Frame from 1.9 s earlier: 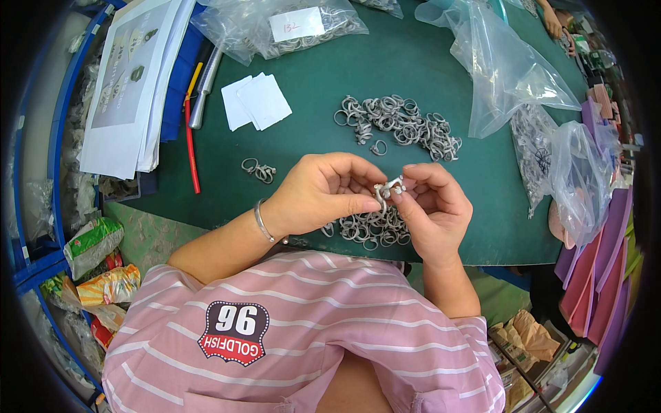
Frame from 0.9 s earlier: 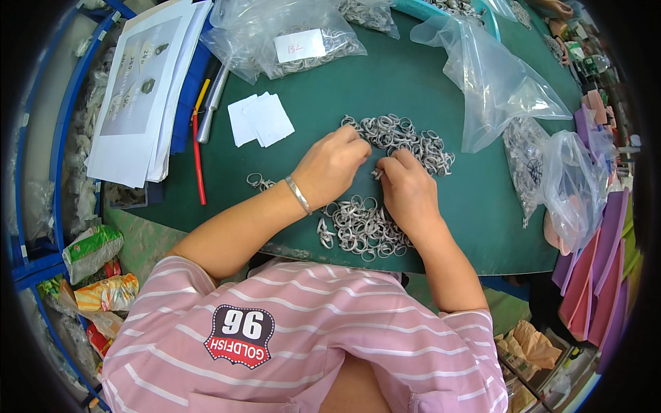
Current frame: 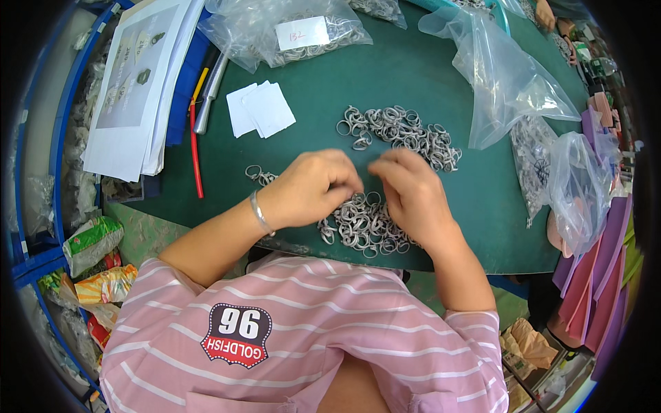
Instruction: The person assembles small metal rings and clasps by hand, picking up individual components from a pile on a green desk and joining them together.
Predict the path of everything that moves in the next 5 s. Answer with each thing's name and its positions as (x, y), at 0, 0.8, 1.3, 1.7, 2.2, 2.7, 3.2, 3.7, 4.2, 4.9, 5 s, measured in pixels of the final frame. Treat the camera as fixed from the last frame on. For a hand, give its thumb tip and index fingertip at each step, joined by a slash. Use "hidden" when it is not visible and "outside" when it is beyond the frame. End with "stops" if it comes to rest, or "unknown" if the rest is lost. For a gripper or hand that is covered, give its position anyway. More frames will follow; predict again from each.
silver metal ring: (360, 144) (349, 157) (355, 158) (371, 176) (369, 167) (369, 172) (369, 184) (366, 191) (375, 194) hidden hidden
linked silver rings: hidden (365, 167) (388, 165) (389, 167) (393, 165) (389, 178) (392, 182) (392, 187) (394, 199) hidden hidden
silver metal ring: hidden hidden hidden hidden hidden hidden hidden (362, 146) (362, 146) (366, 160) (365, 166)
left hand: (349, 190)/(356, 188) (349, 153)/(351, 149) (356, 157)/(356, 151) (374, 173)/(376, 165) (377, 165)/(372, 155) (371, 168)/(369, 158) (360, 183)/(362, 173) (360, 187)/(361, 177) (358, 195)/(360, 188) (340, 179)/(343, 166) (352, 174)/(353, 159)
right hand: (390, 183)/(376, 169) (372, 168)/(372, 158) (397, 168)/(404, 162) (396, 164)/(396, 160) (403, 170)/(403, 153) (392, 183)/(391, 169) (393, 187)/(392, 172) (394, 191)/(393, 176) (399, 199)/(402, 189) (375, 162)/(376, 157) (375, 170)/(375, 161)

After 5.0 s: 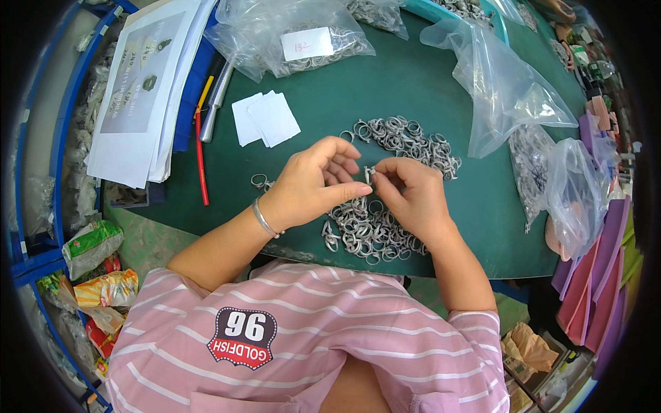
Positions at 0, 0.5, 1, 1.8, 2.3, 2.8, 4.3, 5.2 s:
silver metal ring: (368, 176) (260, 174) hidden hidden hidden hidden hidden hidden
silver metal ring: hidden hidden hidden (373, 177) (369, 200) hidden hidden hidden
silver metal ring: hidden hidden hidden hidden hidden hidden (403, 186) (386, 189)
left hand: (355, 183)/(355, 168) (257, 170)/(264, 159) (359, 138)/(360, 119) (362, 173)/(368, 171) (356, 186)/(371, 180) (393, 172)/(402, 157) (395, 197)/(401, 176) (380, 194)/(386, 160)
right hand: (377, 178)/(377, 170) (362, 139)/(361, 136) (413, 198)/(424, 186) (413, 167)/(409, 155) (415, 182)/(411, 177) (411, 203)/(407, 193) (403, 199)/(407, 191) (399, 212)/(404, 209)

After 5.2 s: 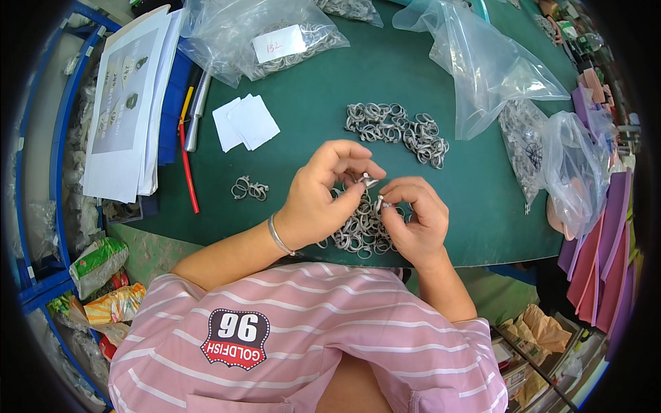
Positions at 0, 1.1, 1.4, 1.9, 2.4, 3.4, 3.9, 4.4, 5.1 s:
silver metal ring: hidden (411, 154) (412, 173) (400, 200) hidden hidden hidden hidden hidden
silver metal ring: hidden hidden (399, 169) (397, 169) (395, 183) hidden hidden hidden hidden
silver metal ring: hidden hidden hidden (346, 136) (358, 177) hidden hidden hidden hidden
silver metal ring: hidden hidden hidden hidden hidden (358, 140) (357, 158) (374, 181) (366, 167)
silver metal ring: hidden hidden hidden hidden hidden hidden (368, 160) (384, 185) (395, 185)
left hand: (363, 186)/(365, 151) (260, 191)/(259, 173) (356, 156)/(368, 138) (342, 136)/(346, 127) (355, 172)/(358, 165) (353, 146)/(360, 128) (355, 166)/(355, 148) (369, 190)/(368, 167) (358, 170)/(363, 152)
right hand: (385, 203)/(389, 199) (415, 152)/(418, 141) (412, 171)/(414, 162) (409, 197)/(408, 193) (398, 179)/(394, 172) (383, 168)/(382, 157) (371, 172)/(376, 161) (382, 180)/(382, 171) (395, 178)/(397, 166)

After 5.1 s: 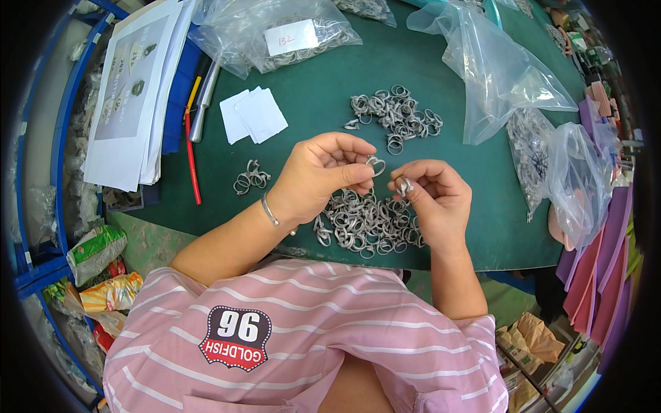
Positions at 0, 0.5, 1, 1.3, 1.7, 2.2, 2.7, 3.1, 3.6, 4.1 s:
silver metal ring: (375, 166) (377, 171) (327, 156) (334, 164) (254, 133) (247, 175) hidden hidden hidden hidden
silver metal ring: hidden (364, 150) (364, 150) (372, 158) (403, 186) (408, 197) (406, 205) hidden hidden hidden
silver metal ring: (351, 125) (351, 125) (351, 125) (351, 125) (351, 125) (351, 125) (351, 125) (363, 147) (364, 159) (367, 179)
linked silver rings: hidden hidden hidden hidden hidden hidden (396, 144) (396, 145) (404, 153) (395, 174)
left hand: (366, 169)/(372, 151) (367, 177)/(370, 159) (323, 171)/(321, 141) (323, 178)/(323, 146) (237, 136)/(247, 124) (242, 168)/(247, 165) (328, 137)/(333, 125) (356, 145)/(354, 140) (359, 156)/(360, 157) (374, 172)/(375, 163)
right hand: (403, 179)/(406, 167) (402, 180)/(405, 168) (385, 162)/(383, 157) (376, 157)/(379, 151) (409, 187)/(408, 178) (409, 193)/(411, 186) (408, 203)/(408, 196) (401, 153)/(407, 151) (417, 158)/(416, 150) (400, 175)/(401, 165)

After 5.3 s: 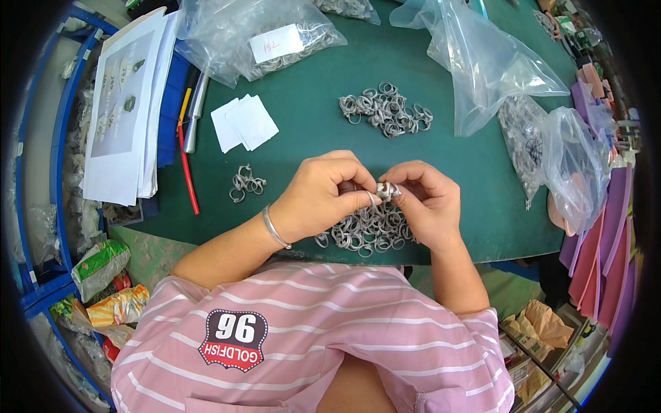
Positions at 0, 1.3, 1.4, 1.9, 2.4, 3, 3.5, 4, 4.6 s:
linked silver rings: (385, 192) (397, 175) (398, 174) hidden hidden hidden hidden hidden hidden
silver metal ring: hidden (376, 169) (375, 168) (368, 200) hidden hidden hidden hidden hidden
silver metal ring: hidden hidden hidden hidden hidden (391, 146) (390, 177) hidden hidden
left hand: (367, 198)/(366, 192) (371, 164)/(374, 155) (369, 163)/(372, 156) (362, 195)/(370, 190) (365, 153)/(375, 140) (369, 147)/(365, 140) (366, 168)/(370, 163) (351, 201)/(362, 200) (373, 153)/(373, 145)
right hand: (392, 191)/(389, 181) (397, 168)/(395, 159) (398, 168)/(396, 159) (392, 185)/(386, 180) (405, 154)/(398, 152) (397, 151)/(405, 146) (389, 174)/(392, 166) (396, 174)/(388, 166) (392, 160)/(396, 152)

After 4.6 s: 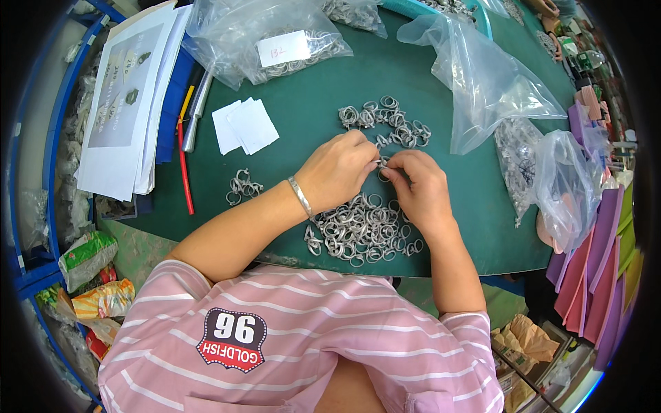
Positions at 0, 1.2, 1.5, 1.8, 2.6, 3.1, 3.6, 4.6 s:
silver metal ring: (380, 162) (349, 153) (359, 176) (362, 187) hidden hidden hidden hidden
silver metal ring: (384, 173) (379, 181) (386, 188) (389, 198) hidden hidden hidden hidden
silver metal ring: hidden (373, 144) (373, 144) (373, 144) (346, 161) (355, 180) hidden hidden
silver metal ring: hidden hidden hidden hidden (372, 152) (376, 187) hidden hidden
left hand: (370, 165)/(371, 158) (352, 149)/(359, 143) (360, 169)/(358, 155) (365, 181)/(358, 177) (346, 153)/(344, 151) (350, 173)/(353, 174) (379, 147)/(391, 137) (388, 176)/(391, 165)
right hand: (388, 173)/(393, 166) (392, 180)/(394, 173) (387, 185)/(390, 177) (390, 193)/(393, 186) (379, 149)/(383, 146) (380, 182)/(380, 177) (403, 143)/(403, 136) (412, 171)/(406, 166)

